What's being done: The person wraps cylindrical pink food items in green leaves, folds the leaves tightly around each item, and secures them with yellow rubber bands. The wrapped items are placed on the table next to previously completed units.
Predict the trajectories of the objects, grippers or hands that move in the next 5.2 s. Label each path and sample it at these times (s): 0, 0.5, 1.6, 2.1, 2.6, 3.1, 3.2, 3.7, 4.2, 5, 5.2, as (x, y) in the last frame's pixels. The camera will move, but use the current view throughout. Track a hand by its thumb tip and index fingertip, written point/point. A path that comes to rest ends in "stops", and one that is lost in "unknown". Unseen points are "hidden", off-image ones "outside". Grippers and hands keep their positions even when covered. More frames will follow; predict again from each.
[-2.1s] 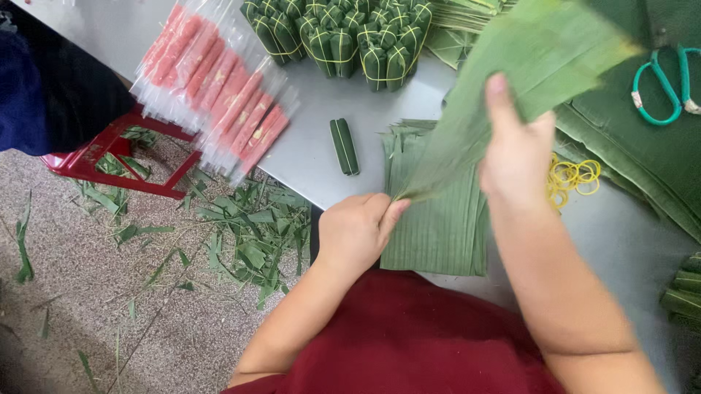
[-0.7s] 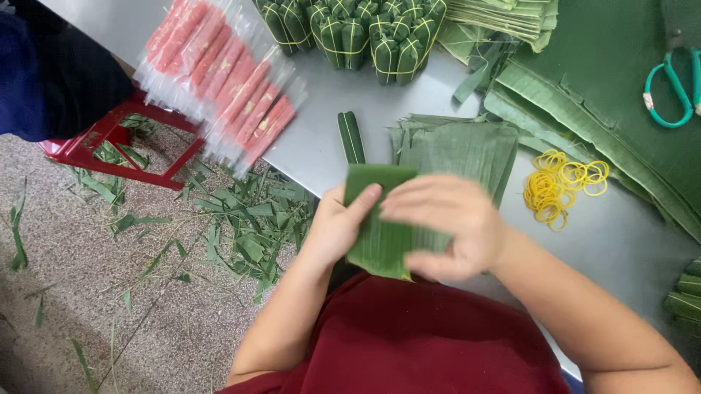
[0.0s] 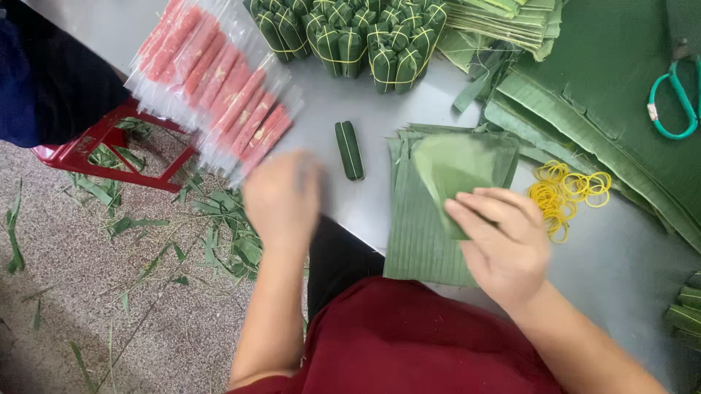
bunch of banana leaf pieces: (455, 175) (443, 196) (444, 189) (444, 189) (447, 185) (452, 185) (452, 183) (444, 179) (438, 212) stops
pink food stick in plastic: hidden (266, 122) (410, 216) (436, 225) (446, 218) hidden hidden hidden hidden hidden hidden
banana leaf wrapper: (425, 224) (425, 224) (425, 224) (425, 224) (425, 224) (425, 224) (425, 224) (450, 218) (462, 189) (459, 190) (456, 190)
left hand: (316, 165)/(306, 156) (286, 139)/(274, 132) (402, 215)/(403, 204) (408, 220)/(398, 227) (441, 233)/(441, 215) (439, 221)/(432, 205) (440, 209)/(431, 199) (420, 275)/(426, 262) (412, 272)/(427, 252) (417, 275)/(426, 242) (414, 275)/(421, 248)
right hand: (461, 225)/(449, 202) (434, 242)/(417, 222) (457, 232)/(441, 226) (465, 228)/(472, 232) (459, 238)/(458, 220) (457, 224)/(460, 203) (456, 215)/(460, 196) (455, 211)/(450, 191) (452, 285)/(446, 223) (460, 285)/(443, 224) (464, 288)/(442, 225)

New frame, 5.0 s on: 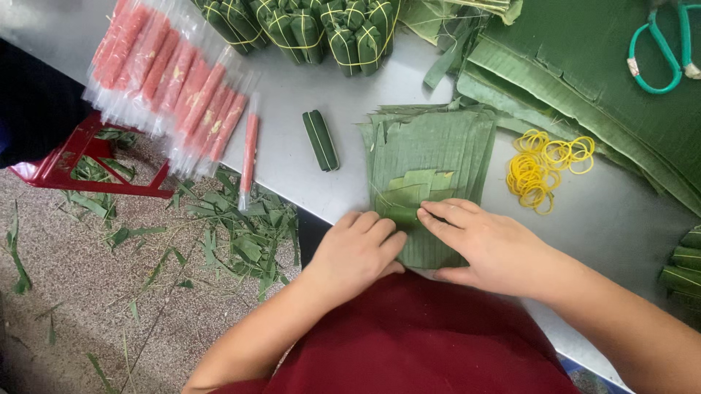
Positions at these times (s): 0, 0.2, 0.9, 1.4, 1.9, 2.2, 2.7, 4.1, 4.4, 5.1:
bunch of banana leaf pieces: (411, 201) (409, 201) (409, 200) (419, 186) (422, 182) hidden hidden hidden hidden hidden
banana leaf wrapper: (425, 181) (423, 180) (424, 179) (415, 198) (420, 197) (422, 187) (415, 155) (426, 238) (410, 252) (429, 261)
left hand: (395, 269)/(400, 235) (393, 269)/(397, 242) (392, 261)/(398, 238) (402, 198)/(398, 191) (410, 211)/(404, 193) (412, 207)/(412, 191) (404, 176)/(403, 136) (410, 293)/(409, 185) (430, 297)/(400, 203) (412, 292)/(440, 237)
right hand: (440, 275)/(418, 214) (444, 277)/(417, 215) (441, 262)/(421, 212) (430, 220)/(426, 195) (425, 214)/(425, 191) (424, 206)/(423, 184) (421, 176)/(420, 146) (430, 286)/(429, 224) (420, 292)/(401, 234) (410, 290)/(404, 277)

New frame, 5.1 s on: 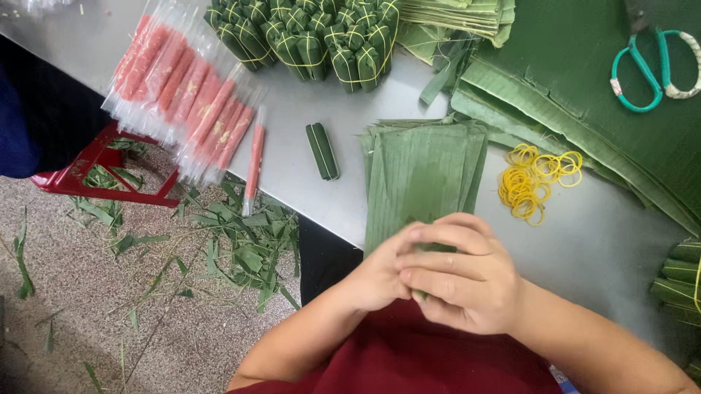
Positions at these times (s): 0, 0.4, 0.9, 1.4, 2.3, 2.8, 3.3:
banana leaf wrapper: (429, 263) (427, 243) (453, 262) (446, 263) (425, 230) (379, 200) (415, 234)
left hand: (414, 290)/(440, 241) (429, 292)/(423, 210) (444, 293)/(449, 222) (449, 291)/(438, 221) (430, 271)/(407, 183) (400, 239)/(372, 168) (432, 271)/(390, 188)
right hand: (413, 287)/(408, 273) (447, 253)/(446, 213) (461, 225)/(445, 222) (554, 175)/(559, 178) (455, 287)/(451, 279) (479, 297)/(434, 284) (439, 263)/(415, 232)

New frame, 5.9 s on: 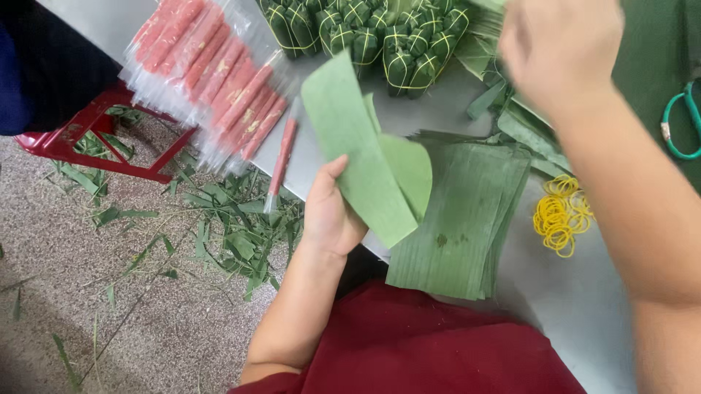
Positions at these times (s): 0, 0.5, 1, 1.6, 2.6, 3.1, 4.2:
bunch of banana leaf pieces: (367, 159) (414, 157) (246, 164) (108, 222) (372, 264) (431, 278) (351, 306)
pink food stick in plastic: (283, 155) (283, 155) (283, 155) (283, 155) (283, 155) (283, 155) (297, 148)
left hand: (341, 154)/(373, 138) (377, 160)/(398, 150) (261, 168)/(267, 150) (102, 213)/(123, 191) (359, 218)/(383, 216) (436, 279)/(421, 273) (288, 161)/(272, 136)
right hand: (514, 24)/(514, 9) (472, 173)/(445, 159) unknown

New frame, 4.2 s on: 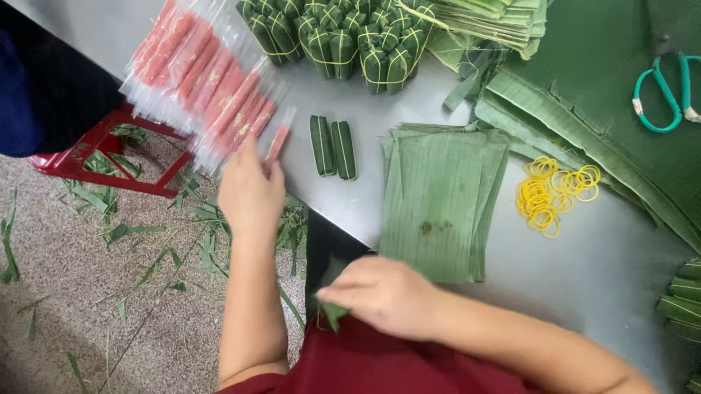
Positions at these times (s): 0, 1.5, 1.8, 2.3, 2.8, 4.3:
bunch of banana leaf pieces: (334, 298) (426, 197) (429, 196) (427, 192) (426, 189) (427, 177)
pink food stick in plastic: (275, 148) (267, 220) (356, 236) (285, 230) (411, 225) hidden
left hand: (271, 162)/(253, 138) (267, 231)/(274, 225) (358, 228)/(364, 203) (319, 226)/(315, 232) (395, 220)/(410, 217) (423, 206)/(420, 193)
right hand: (360, 275)/(334, 267) (424, 248)/(405, 228) (423, 246)/(406, 226) (410, 258)/(407, 222) (448, 239)/(443, 243) (439, 210)/(439, 192)

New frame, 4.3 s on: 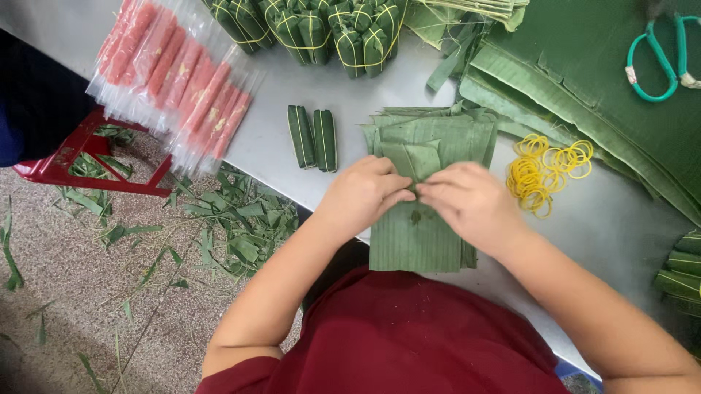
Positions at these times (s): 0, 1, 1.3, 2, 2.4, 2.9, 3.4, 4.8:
bunch of banana leaf pieces: (412, 170) (421, 200) (411, 196) hidden hidden hidden hidden hidden
banana leaf wrapper: (418, 224) (421, 211) (420, 210) (418, 187) (416, 171) (413, 229) (405, 226) (419, 270)
left hand: (410, 199)/(406, 186) (414, 214)/(409, 205) (412, 239)/(409, 221) (410, 205)/(407, 185) (407, 192)/(407, 156) (421, 241)/(422, 207) (416, 239)/(409, 193) (407, 268)/(457, 244)
right hand: (426, 202)/(424, 184) (431, 231)/(435, 207) (424, 242)/(422, 215) (424, 203)/(424, 182) (425, 192)/(421, 163) (434, 216)/(416, 179) (414, 270)/(395, 227) (414, 277)/(415, 256)

